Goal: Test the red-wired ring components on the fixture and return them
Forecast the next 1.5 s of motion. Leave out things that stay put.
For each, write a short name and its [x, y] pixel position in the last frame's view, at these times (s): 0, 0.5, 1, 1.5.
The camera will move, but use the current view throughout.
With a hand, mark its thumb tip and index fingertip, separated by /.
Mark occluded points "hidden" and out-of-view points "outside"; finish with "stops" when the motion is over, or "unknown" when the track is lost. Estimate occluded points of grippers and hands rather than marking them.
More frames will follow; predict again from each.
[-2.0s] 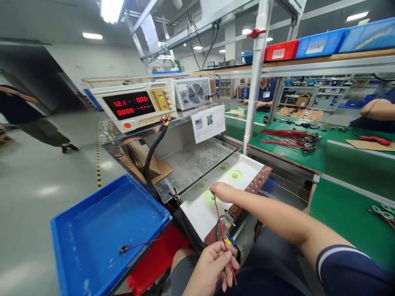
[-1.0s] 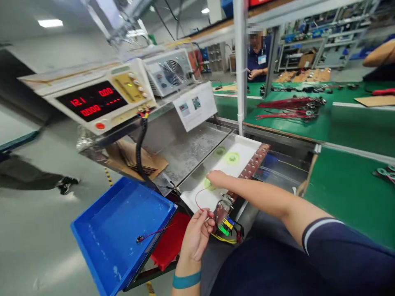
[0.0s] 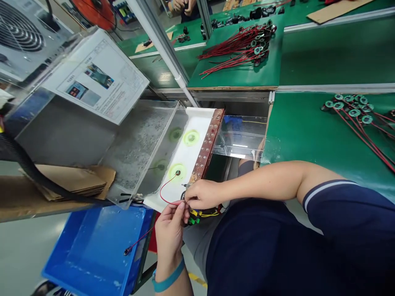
red-wired ring component: [162, 187] [168, 187] [170, 187] [171, 186]
left hand: [185, 203]/[183, 203] [186, 208]/[187, 210] [190, 207]/[189, 208] [190, 207]/[190, 208]
right hand: [189, 203]/[191, 206] [188, 184]/[190, 185] [190, 178]/[191, 179] [190, 177]/[191, 179]

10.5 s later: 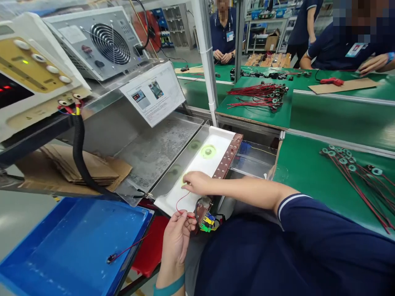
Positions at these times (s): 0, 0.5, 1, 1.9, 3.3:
red-wired ring component: [179, 201] [183, 195] [188, 188] [191, 195] [193, 195]
right hand: [183, 191]/[186, 186] [202, 207]/[201, 204] [204, 209]/[203, 208] [217, 168]/[215, 169] [216, 170]/[215, 171]

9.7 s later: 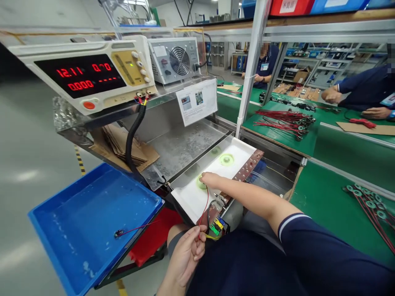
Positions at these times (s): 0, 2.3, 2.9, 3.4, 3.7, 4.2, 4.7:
red-wired ring component: [207, 201] [214, 190] [214, 194] stops
left hand: [202, 227]/[205, 228] [226, 211]/[218, 211] [221, 217]/[217, 219] [218, 218]/[216, 219] [218, 218]/[217, 219] stops
right hand: [207, 182]/[205, 183] [223, 218]/[222, 218] [223, 218]/[220, 220] [234, 185]/[231, 183] stops

